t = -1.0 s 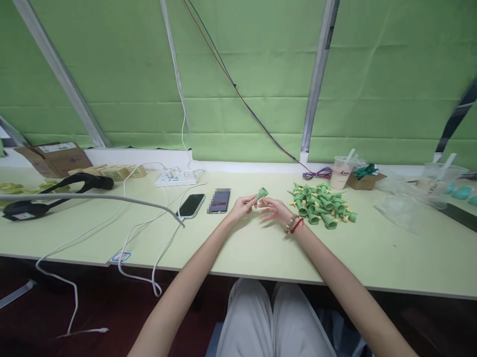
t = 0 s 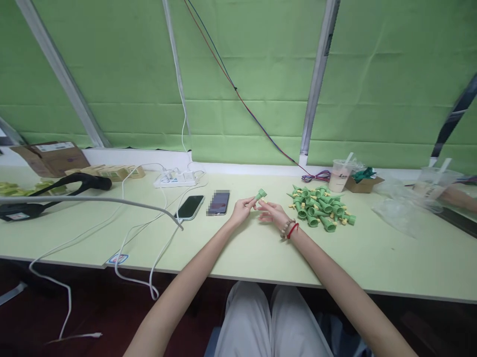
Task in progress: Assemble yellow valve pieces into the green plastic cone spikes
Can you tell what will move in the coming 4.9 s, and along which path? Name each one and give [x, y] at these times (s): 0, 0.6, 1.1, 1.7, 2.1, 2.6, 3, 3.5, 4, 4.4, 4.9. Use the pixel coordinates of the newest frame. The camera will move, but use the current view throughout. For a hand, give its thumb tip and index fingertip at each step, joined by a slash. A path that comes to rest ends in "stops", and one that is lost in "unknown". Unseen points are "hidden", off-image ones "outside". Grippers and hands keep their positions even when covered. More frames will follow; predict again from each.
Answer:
green plastic cone spike: [259, 195] [261, 199] [260, 193] [260, 196] [259, 194] [259, 197] [253, 197] [253, 202] stops
yellow valve piece: [258, 204] [263, 206] [261, 203] [264, 203] [262, 202] [265, 204] [273, 203] [271, 208] stops
left hand: [258, 200]/[260, 205] [260, 203]/[258, 213] [258, 198]/[260, 200] [258, 200]/[253, 210] [257, 198]/[255, 208] [256, 199]/[251, 210] [251, 199]/[252, 201] [248, 207]/[254, 201] [246, 207]/[251, 203] [248, 205]/[251, 204] [253, 201]/[255, 197]
right hand: [260, 200]/[259, 204] [259, 206]/[260, 209] [262, 198]/[257, 202] [259, 203]/[261, 205] [261, 199]/[259, 200] [260, 203]/[260, 205] [270, 203]/[269, 202] [270, 210]/[266, 206] [294, 205]/[288, 197] [295, 207]/[289, 203] [289, 191]/[282, 181]

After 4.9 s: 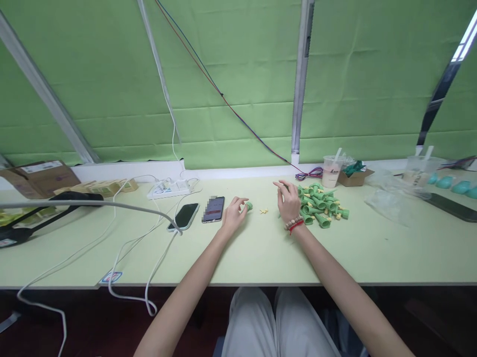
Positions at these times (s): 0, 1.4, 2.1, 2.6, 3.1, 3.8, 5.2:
green plastic cone spike: hidden [239, 193] [248, 199] [251, 203] [252, 210] hidden [258, 203]
yellow valve piece: hidden [281, 205] [255, 200] [258, 201] [256, 205] [254, 204] [264, 202]
left hand: [247, 205]/[249, 201] [238, 196]/[244, 195] [247, 202]/[254, 204] [252, 201]/[256, 208] [251, 202]/[250, 197] unknown
right hand: [281, 192]/[274, 182] [288, 209]/[280, 205] [259, 197]/[256, 198] [257, 199]/[261, 204] [255, 202]/[258, 205] [254, 203]/[258, 206] [263, 194]/[265, 199]

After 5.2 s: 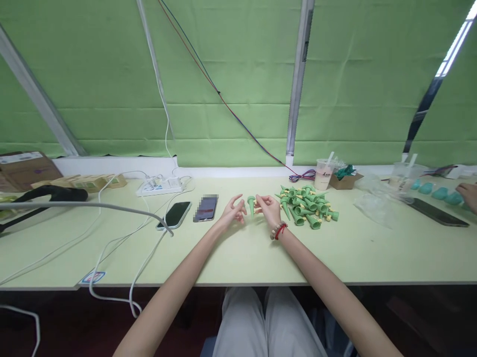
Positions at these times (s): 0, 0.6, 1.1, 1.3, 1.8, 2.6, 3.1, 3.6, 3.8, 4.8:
yellow valve piece: [257, 203] [248, 203] [249, 204] [250, 202] [256, 205] [254, 205] [251, 204] [249, 204] [251, 208] [257, 210]
left hand: [244, 199]/[244, 196] [247, 200]/[245, 206] [247, 200]/[247, 206] [247, 201]/[247, 204] [245, 203]/[248, 210] [246, 203]/[253, 214] [249, 207]/[253, 207] [249, 205]/[252, 205] [251, 208]/[253, 209] [260, 211]/[260, 215]
right hand: [257, 195]/[259, 200] [246, 206]/[247, 204] [246, 203]/[248, 206] [248, 202]/[250, 204] [256, 199]/[256, 205] [252, 199]/[254, 205] [251, 200]/[251, 203] [250, 201]/[253, 205] [250, 203]/[255, 208] [261, 199]/[261, 215]

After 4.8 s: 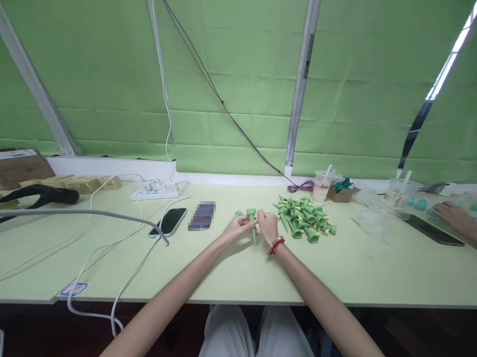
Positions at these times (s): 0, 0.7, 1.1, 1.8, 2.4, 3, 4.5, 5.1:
left hand: [259, 221]/[259, 225] [259, 221]/[250, 229] [257, 224]/[246, 231] [252, 222]/[255, 224] [258, 218]/[254, 225] [259, 217]/[254, 224] [254, 214]/[250, 224] [254, 215]/[253, 210]
right hand: [260, 210]/[260, 226] [260, 211]/[256, 230] [258, 213]/[257, 229] [261, 209]/[261, 222] [262, 208]/[261, 225] [260, 208]/[262, 222] [254, 214]/[255, 217] [258, 212]/[259, 215]

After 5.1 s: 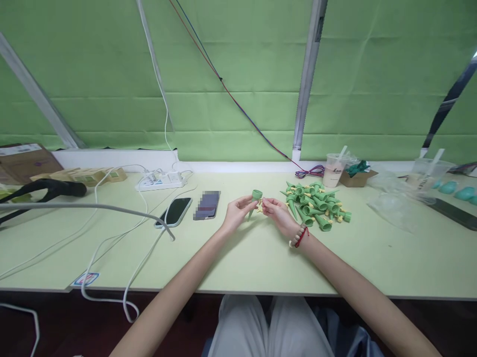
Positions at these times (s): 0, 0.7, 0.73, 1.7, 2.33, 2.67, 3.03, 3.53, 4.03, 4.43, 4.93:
green plastic cone spike: [256, 197] [255, 200] [254, 201] [254, 199] [262, 202] [260, 204] [261, 209] [251, 198] stops
left hand: [259, 203]/[258, 197] [260, 205]/[261, 209] [260, 205]/[261, 210] [259, 204]/[256, 212] [267, 207]/[263, 217] [266, 209]/[253, 220] [267, 214]/[257, 224] [255, 203]/[254, 210] [255, 207]/[256, 210] [258, 205]/[253, 214] [256, 205]/[255, 209]
right hand: [263, 199]/[264, 202] [262, 201]/[267, 206] [261, 201]/[267, 206] [259, 202]/[264, 213] [269, 198]/[270, 217] [267, 202]/[270, 216] [266, 208]/[269, 219] [258, 202]/[256, 203] [257, 206]/[258, 210] [258, 207]/[259, 212] [259, 204]/[258, 206]

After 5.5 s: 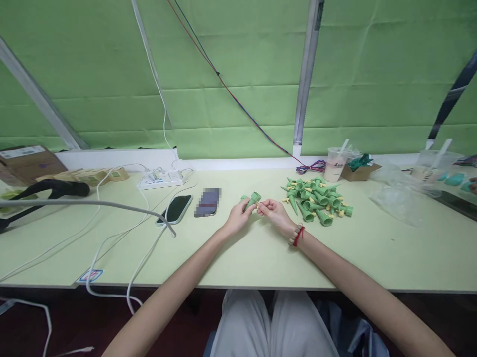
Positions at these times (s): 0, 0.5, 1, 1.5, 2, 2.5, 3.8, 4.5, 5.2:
green plastic cone spike: [253, 199] [252, 197] [253, 197] [252, 198] [251, 197] [252, 195] [230, 188] [243, 192] [254, 197]
yellow valve piece: [257, 206] [258, 202] [255, 205] [259, 201] [256, 201] [257, 201] [234, 191] [247, 196] [256, 202]
left hand: [256, 205]/[252, 211] [256, 200]/[252, 209] [254, 201]/[256, 202] [257, 200]/[257, 202] [257, 199]/[255, 200] [256, 198]/[255, 199] [233, 188]/[235, 195] [242, 190]/[245, 196] [251, 192]/[251, 207]
right hand: [257, 204]/[260, 209] [259, 199]/[259, 201] [257, 203]/[257, 205] [256, 204]/[260, 199] [258, 201]/[258, 200] [259, 198]/[256, 200] [259, 206]/[257, 208] [258, 203]/[257, 198] [259, 198]/[252, 208]

